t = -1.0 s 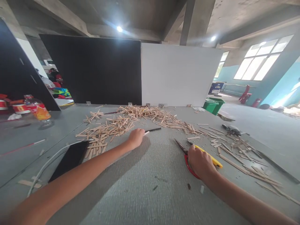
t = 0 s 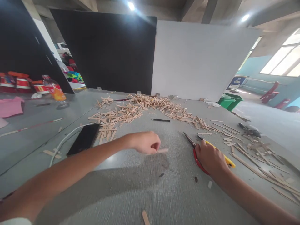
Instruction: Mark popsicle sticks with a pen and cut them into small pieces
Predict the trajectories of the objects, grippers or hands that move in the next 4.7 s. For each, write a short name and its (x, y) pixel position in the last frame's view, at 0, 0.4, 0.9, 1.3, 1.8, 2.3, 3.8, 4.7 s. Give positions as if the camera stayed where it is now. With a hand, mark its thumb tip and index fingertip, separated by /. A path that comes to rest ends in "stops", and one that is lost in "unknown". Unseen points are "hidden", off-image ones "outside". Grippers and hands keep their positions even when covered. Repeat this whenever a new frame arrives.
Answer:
black pen: (161, 120) (161, 120) (161, 120) (163, 119) (194, 142) (193, 138) stops
full-length popsicle stick: (146, 218) (146, 218) (146, 218) hidden hidden hidden (162, 152) (161, 151)
short cut popsicle stick piece: (162, 151) (154, 143) hidden hidden hidden hidden hidden hidden
left hand: (154, 153)/(153, 155) (151, 146)/(150, 143) (153, 132)/(152, 128) (162, 124)/(161, 119) (184, 153)/(183, 154) (159, 183)/(156, 186) (158, 156)/(159, 157) (157, 156)/(159, 156)
right hand: (198, 145)/(201, 149) (197, 145)/(200, 150) (197, 144)/(200, 148) (198, 144)/(199, 148) (194, 149)/(186, 139) (193, 144)/(188, 133) (192, 145)/(188, 133) (190, 143)/(187, 133)

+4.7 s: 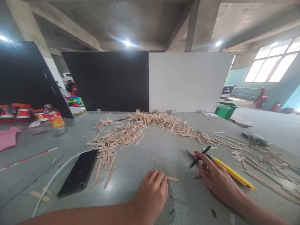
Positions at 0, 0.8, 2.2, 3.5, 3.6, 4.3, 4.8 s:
black pen: (200, 157) (199, 158) (199, 161) (194, 177) (193, 177) (191, 175) (191, 176)
full-length popsicle stick: (168, 178) (169, 178) (172, 183) stops
left hand: (164, 185)/(167, 184) (164, 184)/(169, 186) (165, 192)/(171, 186) (170, 198)/(171, 189) (171, 198)/(171, 189) (171, 198)/(171, 190) (171, 201)/(172, 193)
right hand: (199, 165)/(193, 153) (198, 165)/(192, 153) (184, 157)/(193, 165) (171, 182)/(179, 186) (171, 179)/(178, 186) (171, 177)/(181, 187) (171, 178)/(182, 186)

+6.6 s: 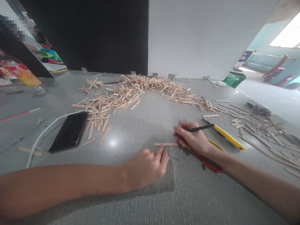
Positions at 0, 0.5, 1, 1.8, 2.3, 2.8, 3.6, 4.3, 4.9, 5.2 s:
black pen: (195, 129) (189, 137) stops
right hand: (172, 127)/(178, 139) (167, 140)/(176, 146) (167, 140)/(175, 147) (166, 140)/(176, 147) (167, 141)/(177, 147) (167, 140)/(176, 148) (168, 141)/(179, 147) (169, 139)/(177, 145) stops

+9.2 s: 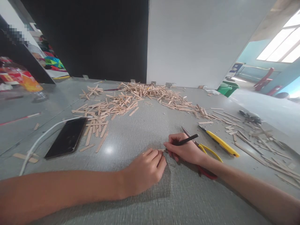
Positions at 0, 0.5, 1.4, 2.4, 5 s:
black pen: (183, 142) (183, 142) (184, 143) (184, 142) (187, 133)
right hand: (162, 146)/(172, 152) (162, 145)/(171, 151) (164, 145)/(173, 151) (166, 145)/(173, 151) (171, 138)/(179, 142)

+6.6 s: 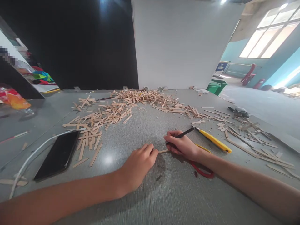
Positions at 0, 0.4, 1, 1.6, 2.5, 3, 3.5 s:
black pen: (180, 136) (180, 137) (179, 140) (178, 146) stops
full-length popsicle stick: (162, 151) (159, 148) (160, 153) (156, 154) stops
left hand: (142, 159)/(153, 159) (155, 164)/(158, 158) (166, 181)/(163, 159) (167, 186)/(164, 166) (168, 184)/(163, 163) stops
right hand: (162, 138)/(170, 144) (161, 139)/(169, 146) (159, 143)/(168, 151) (156, 151)/(166, 157) stops

